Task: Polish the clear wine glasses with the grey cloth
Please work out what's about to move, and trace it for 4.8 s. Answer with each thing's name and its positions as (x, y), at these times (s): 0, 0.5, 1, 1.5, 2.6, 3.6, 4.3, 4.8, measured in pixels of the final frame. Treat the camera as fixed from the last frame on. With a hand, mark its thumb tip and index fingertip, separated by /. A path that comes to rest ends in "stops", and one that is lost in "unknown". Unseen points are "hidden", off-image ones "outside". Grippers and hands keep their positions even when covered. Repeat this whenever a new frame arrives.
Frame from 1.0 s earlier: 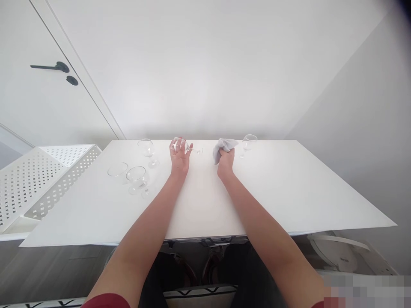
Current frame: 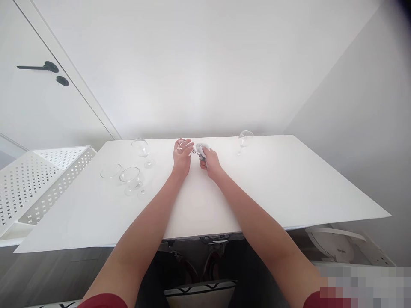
grey cloth: (202, 151) (201, 158) (187, 159) (194, 153) (195, 160) (203, 149) (195, 167) (194, 169)
left hand: (192, 147)/(185, 143) (186, 144)/(187, 143) (175, 141)/(182, 147) (175, 141)/(182, 146) (181, 140)/(187, 147) (169, 141)/(180, 143) (182, 143)/(183, 138) (193, 146)/(188, 139)
right hand: (202, 146)/(202, 151) (201, 147)/(202, 151) (186, 164)/(189, 164) (194, 150)/(191, 151) (192, 164)/(198, 167) (200, 149)/(206, 157) (198, 170)/(186, 168) (198, 173)/(189, 171)

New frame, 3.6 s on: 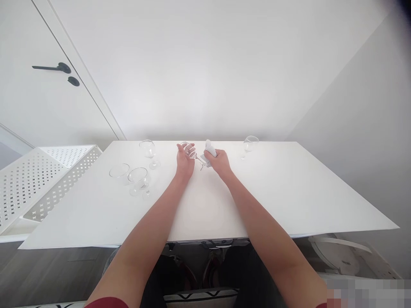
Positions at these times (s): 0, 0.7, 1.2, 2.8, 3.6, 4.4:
grey cloth: (209, 152) (200, 170) (199, 172) hidden (160, 177) (204, 152)
clear wine glass: (191, 153) (188, 152) (199, 152) (236, 143) stops
clear wine glass: (139, 180) (139, 180) (139, 180) (139, 180) (139, 180) (193, 147)
left hand: (176, 143)/(186, 145) (190, 146)/(190, 141) (200, 149)/(195, 141) (189, 143)/(197, 147) (182, 145)/(189, 150) (186, 144)/(191, 142)
right hand: (206, 152)/(212, 160) (203, 173)/(191, 170) (203, 175)/(194, 173) (222, 166)/(225, 160) (162, 182)/(146, 159) (202, 151)/(202, 150)

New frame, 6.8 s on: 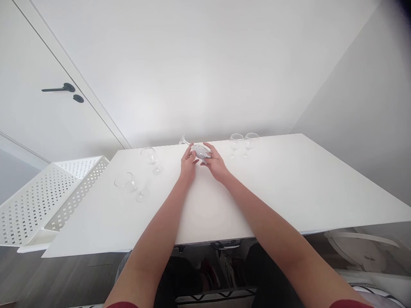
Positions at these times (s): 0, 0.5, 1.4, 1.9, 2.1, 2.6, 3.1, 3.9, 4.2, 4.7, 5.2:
grey cloth: (201, 151) (203, 151) (201, 153) (201, 151) (199, 154) (199, 156) (200, 155) (213, 152) (214, 149) (213, 146) (208, 152)
clear wine glass: (195, 149) (197, 148) (195, 149) (195, 148) (193, 150) (193, 152) (194, 150) (210, 160) (212, 161) (200, 147) (204, 150)
left hand: (197, 150)/(194, 144) (200, 151)/(197, 144) (192, 147)/(197, 144) (194, 149)/(196, 145) (195, 149)/(196, 146) (194, 148)/(197, 147) (194, 148)/(197, 147) (212, 162)/(216, 168) (211, 175)/(214, 177) (203, 151)/(209, 155) (210, 159)/(204, 165)
right hand: (205, 160)/(203, 145) (205, 160)/(205, 145) (201, 162)/(202, 145) (203, 161)/(203, 144) (201, 161)/(201, 146) (201, 162)/(200, 147) (203, 161)/(202, 147) (217, 146)/(216, 147) (223, 143)/(218, 141) (220, 143)/(226, 150) (211, 149)/(217, 145)

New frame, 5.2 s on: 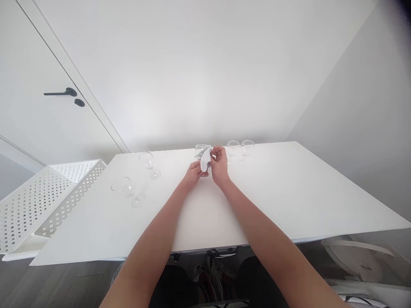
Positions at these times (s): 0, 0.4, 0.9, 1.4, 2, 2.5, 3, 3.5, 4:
clear wine glass: (202, 156) (208, 160) (208, 161) (209, 160) (205, 159) (213, 161) (205, 159) (211, 162) (210, 160)
left hand: (207, 166)/(201, 171) (207, 163)/(208, 174) (212, 172)/(206, 173) (211, 174)/(206, 173) (209, 165)/(202, 175) (214, 173)/(211, 176) (209, 171)/(204, 172) (210, 167)/(204, 177) (213, 169)/(209, 178)
right hand: (208, 155)/(214, 151) (216, 152)/(212, 161) (205, 158)/(211, 152) (205, 158)/(208, 150) (209, 155)/(205, 158) (212, 154)/(209, 154) (199, 161)/(207, 151) (218, 148)/(210, 157) (207, 156)/(211, 149)

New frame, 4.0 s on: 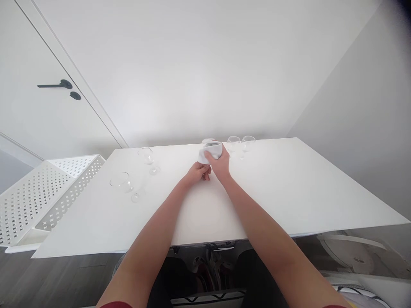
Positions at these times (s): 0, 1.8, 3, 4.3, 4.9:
grey cloth: (210, 151) (192, 171) (195, 168) (201, 158) (205, 158)
clear wine glass: (210, 156) (192, 157) (192, 155) (201, 162) (200, 160)
left hand: (212, 165)/(209, 174) (184, 146)/(196, 151) (187, 148)/(196, 150) (198, 153)/(203, 152) (194, 150)/(202, 149)
right hand: (207, 152)/(211, 145) (193, 167)/(191, 168) (195, 156)/(192, 163) (201, 150)/(199, 154) (210, 145)/(197, 154)

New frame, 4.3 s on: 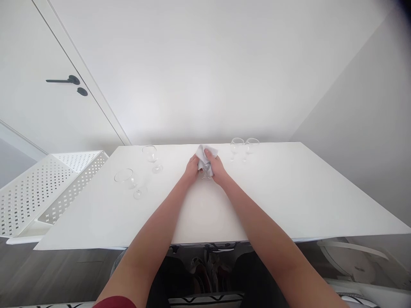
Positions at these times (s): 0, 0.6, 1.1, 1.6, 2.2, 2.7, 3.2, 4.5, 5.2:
grey cloth: (205, 158) (209, 158) (210, 159) (211, 159) (202, 163) (201, 164) hidden (200, 169) (212, 155)
clear wine glass: (204, 162) (203, 160) (205, 159) (208, 161) (199, 156) (193, 153) (194, 154) (194, 155) (188, 154)
left hand: (202, 153)/(207, 152) (199, 149)/(206, 149) (200, 149)/(206, 149) (203, 151)/(209, 151) (200, 150)/(203, 151) (191, 148)/(195, 146) (188, 148)/(193, 145) (189, 148)/(196, 147) (178, 147)/(186, 147)
right hand: (205, 150)/(203, 154) (214, 146)/(201, 153) (214, 146)/(202, 155) (218, 145)/(205, 155) (202, 152)/(199, 161) (198, 160)/(199, 161) unknown

